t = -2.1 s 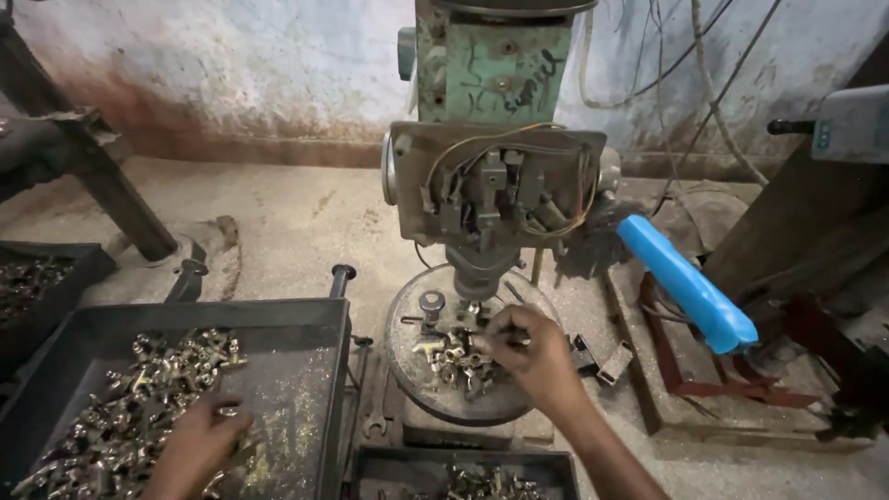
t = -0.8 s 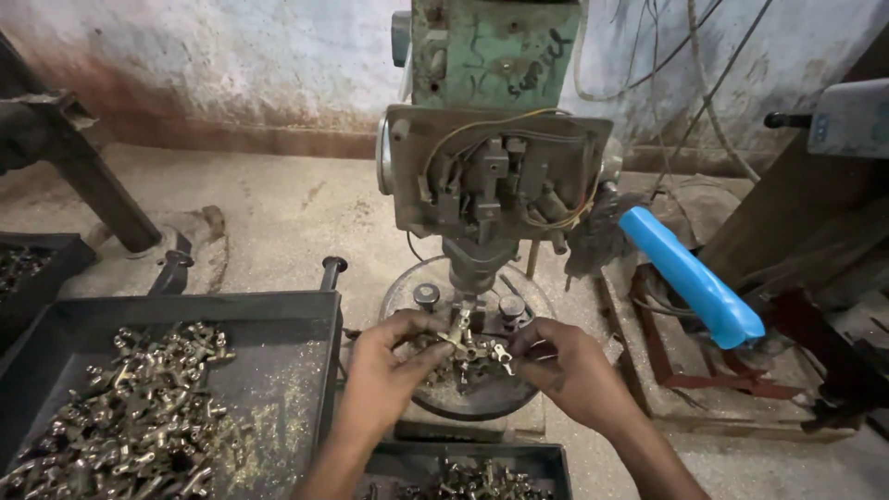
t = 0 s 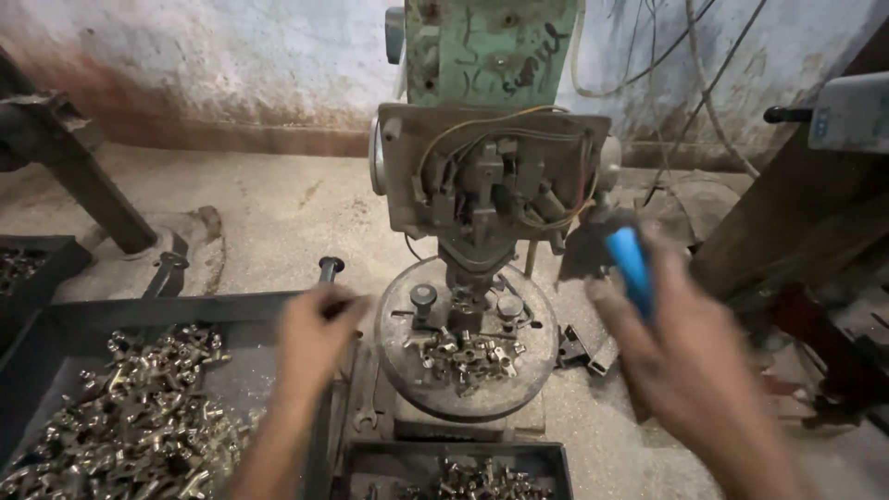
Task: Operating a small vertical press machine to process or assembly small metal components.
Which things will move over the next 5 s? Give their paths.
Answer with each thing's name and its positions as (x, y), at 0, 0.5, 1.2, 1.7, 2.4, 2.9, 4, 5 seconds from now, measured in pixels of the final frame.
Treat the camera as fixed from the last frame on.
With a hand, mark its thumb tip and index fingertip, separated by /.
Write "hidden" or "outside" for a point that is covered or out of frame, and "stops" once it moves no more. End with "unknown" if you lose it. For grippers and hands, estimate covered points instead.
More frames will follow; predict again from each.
blue press lever handle: (632, 271) (583, 269) (688, 271) (688, 271) (688, 271) (688, 271) (688, 271) (599, 273)
small brass fitting: (468, 306) (468, 306) (468, 306) (498, 358) hidden hidden hidden hidden
small brass fitting: hidden hidden (259, 354) (396, 322) (465, 331) (464, 343) (462, 312) (464, 307)
left hand: (369, 309)/(360, 307) (247, 430)/(243, 418) (274, 367)/(260, 364) (389, 339)/(383, 326) (462, 338)/(452, 322) (457, 362)/(444, 330) (460, 332)/(443, 318) (265, 402)/(248, 399)
right hand: (602, 278)/(632, 239) (559, 272)/(559, 262) (483, 335)/(483, 312) (502, 351)/(509, 341) (533, 330)/(531, 315) (484, 364)/(490, 323) (577, 291)/(580, 284) (574, 283)/(586, 261)

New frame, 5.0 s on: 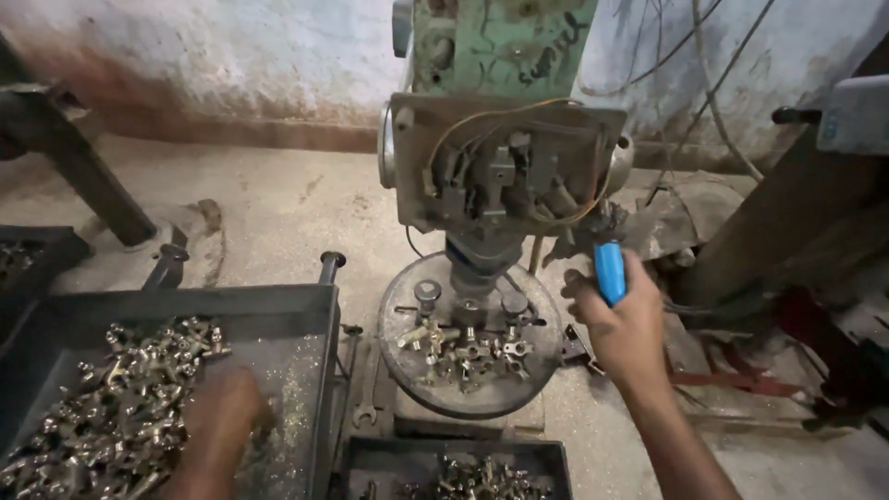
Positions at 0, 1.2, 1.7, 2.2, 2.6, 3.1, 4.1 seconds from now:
blue press lever handle: (610, 272) (705, 277) (705, 277) (705, 277) (685, 266) (605, 271) (703, 277)
small brass fitting: hidden (288, 369) (419, 327) (466, 314) (466, 301) (470, 308) (474, 309)
left hand: (268, 396)/(251, 392) (294, 361)/(298, 365) (410, 341)/(416, 322) (456, 331)/(449, 317) (458, 307)/(442, 311) (260, 390)/(237, 383) (259, 376)/(258, 381)
right hand: (582, 282)/(595, 261) (483, 324)/(494, 316) (534, 336)/(532, 329) (658, 273)/(655, 266) (658, 259)/(701, 209) (573, 275)/(577, 267) (486, 334)/(493, 319)

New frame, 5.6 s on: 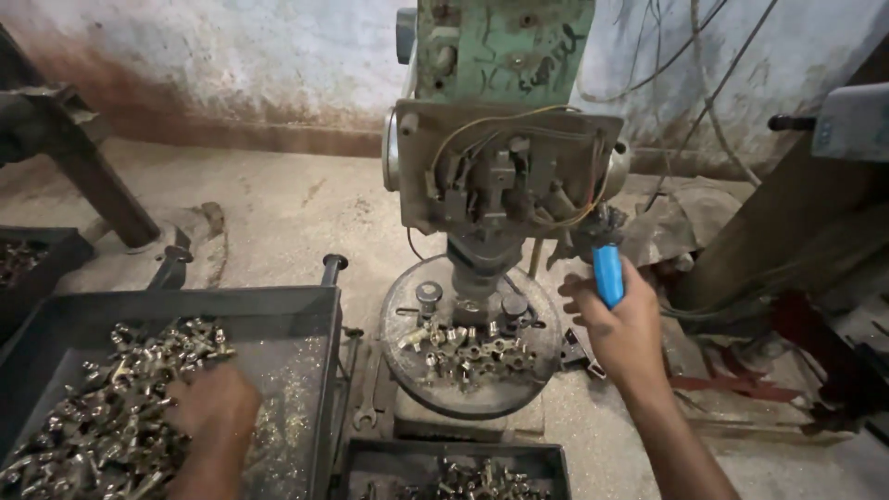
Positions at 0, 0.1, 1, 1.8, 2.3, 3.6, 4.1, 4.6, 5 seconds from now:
blue press lever handle: (608, 274) (604, 271) (705, 279) (705, 279) (685, 261) (621, 306) (702, 278) stops
small brass fitting: (471, 306) (471, 306) (481, 326) hidden hidden hidden hidden hidden hidden
small brass fitting: hidden hidden (402, 307) (457, 318) (460, 303) (467, 305) (476, 307) hidden hidden
left hand: (251, 381)/(223, 374) (238, 385)/(225, 384) (388, 324)/(393, 302) (444, 337)/(447, 316) (464, 315)/(443, 305) (242, 420)/(234, 417) (236, 383)/(234, 387) (236, 390)/(234, 391) (254, 339)/(245, 337)
right hand: (576, 282)/(585, 258) (575, 279)/(579, 257) (485, 330)/(494, 318) (539, 332)/(545, 311) (748, 221)/(757, 164) (628, 269)/(588, 271) (486, 328)/(491, 316) (525, 335)/(527, 321) (525, 328)/(529, 318)

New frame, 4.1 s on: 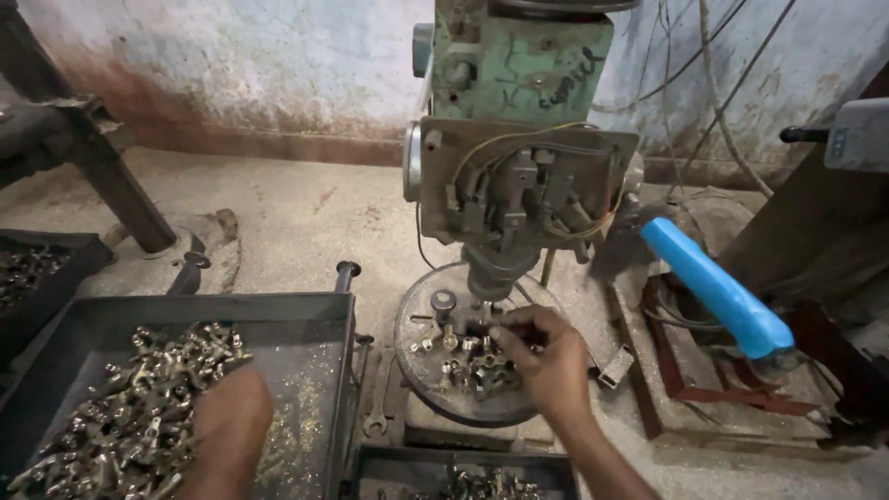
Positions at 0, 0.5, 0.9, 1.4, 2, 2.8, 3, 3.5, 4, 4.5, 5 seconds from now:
blue press lever handle: (717, 286) (717, 286) (717, 286) (717, 286) (717, 286) (607, 281) (652, 321) (717, 290) (717, 290) (717, 290) (700, 265)
small brass fitting: hidden hidden (272, 347) (468, 321) (482, 309) (477, 316) (477, 316) (485, 323) hidden hidden hidden
small brass fitting: hidden hidden hidden hidden hidden hidden hidden (295, 362) (461, 329) (468, 314) (480, 311)
left hand: (248, 389)/(246, 393) (247, 396)/(245, 397) (267, 345)/(258, 343) (452, 340)/(455, 319) (475, 318)/(462, 316) (259, 391)/(248, 380) (248, 389)/(243, 387) (308, 372)/(289, 356) (443, 345)/(447, 325) (472, 320)/(447, 319) (484, 319)/(464, 313)
right hand: (497, 336)/(502, 324) (537, 343)/(538, 329) (537, 336)/(540, 326) (581, 319)/(581, 311) (754, 238)/(743, 235) (577, 292)/(574, 286) (643, 276)/(585, 289) (497, 333)/(503, 326) (548, 352)/(544, 342) (736, 256)/(728, 249) (693, 250)/(693, 218)

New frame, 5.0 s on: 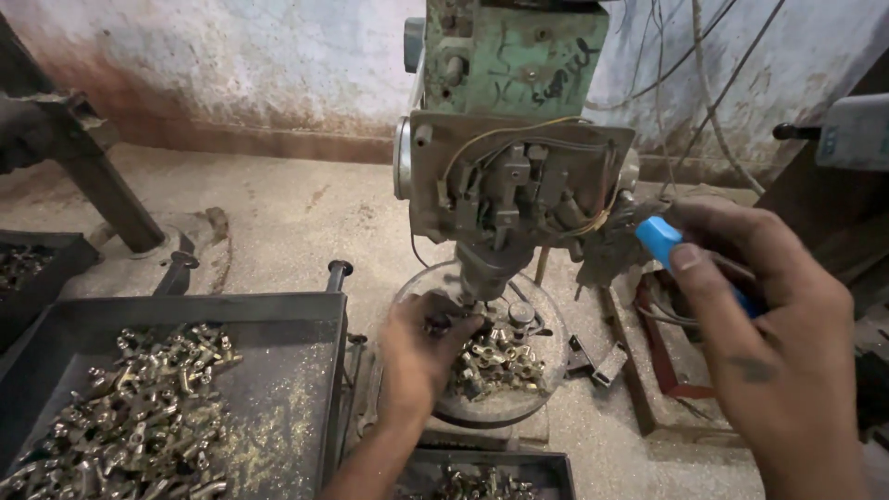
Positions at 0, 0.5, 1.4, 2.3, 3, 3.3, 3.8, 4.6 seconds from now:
blue press lever handle: (690, 264) (627, 283) (662, 315) (698, 288) (666, 268) (612, 283) (633, 312) (703, 286)
small brass fitting: hidden hidden (266, 371) (466, 340) (469, 311) (475, 313) (475, 313) (483, 321)
left hand: (475, 318)/(455, 312) (381, 311)/(376, 302) (259, 369)/(250, 372) (451, 354)/(452, 333) (461, 321)/(444, 323) (323, 354)/(318, 342) (230, 472)/(236, 460) (248, 321)/(263, 317)
right hand: (683, 249)/(683, 216) (595, 301)/(602, 278) (580, 297)/(560, 297) (542, 335)/(542, 324) (646, 268)/(676, 216) (575, 291)/(590, 281) (618, 278)/(576, 289) (505, 339)/(512, 329)

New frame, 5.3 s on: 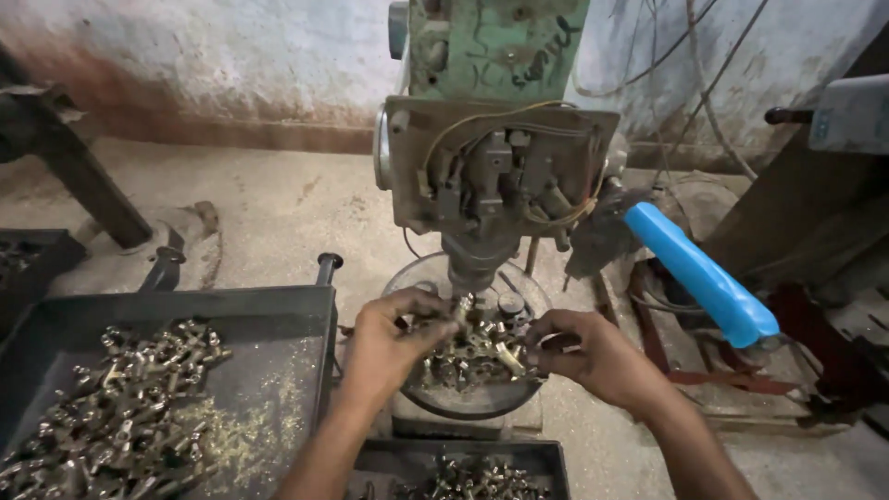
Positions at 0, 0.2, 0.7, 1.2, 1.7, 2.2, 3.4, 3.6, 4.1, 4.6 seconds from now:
blue press lever handle: (700, 274) (700, 274) (617, 271) (589, 266) (718, 274) (718, 274) (718, 274) (718, 274) (608, 264) (594, 264)
small brass fitting: (461, 311) (459, 299) (465, 304) (465, 304) (465, 304) (477, 337) hidden hidden hidden hidden
small brass fitting: hidden hidden hidden hidden hidden (251, 375) (465, 313) (464, 306) stops
left hand: (456, 332)/(450, 317) (460, 311)/(432, 310) (305, 361)/(290, 349) (213, 491)/(217, 478) (218, 485)/(226, 473) (235, 379)/(239, 364) (457, 331)/(453, 318) (468, 316)/(443, 313) (320, 342)/(307, 331) (239, 437)/(241, 433)
right hand: (536, 361)/(531, 344) (570, 313)/(567, 303) (578, 283)/(592, 267) (561, 271)/(564, 269) (509, 324)/(506, 305) (480, 358)/(489, 337) (603, 289)/(600, 286) (615, 277)/(614, 275) (568, 278)/(604, 249) (558, 270)/(573, 267)

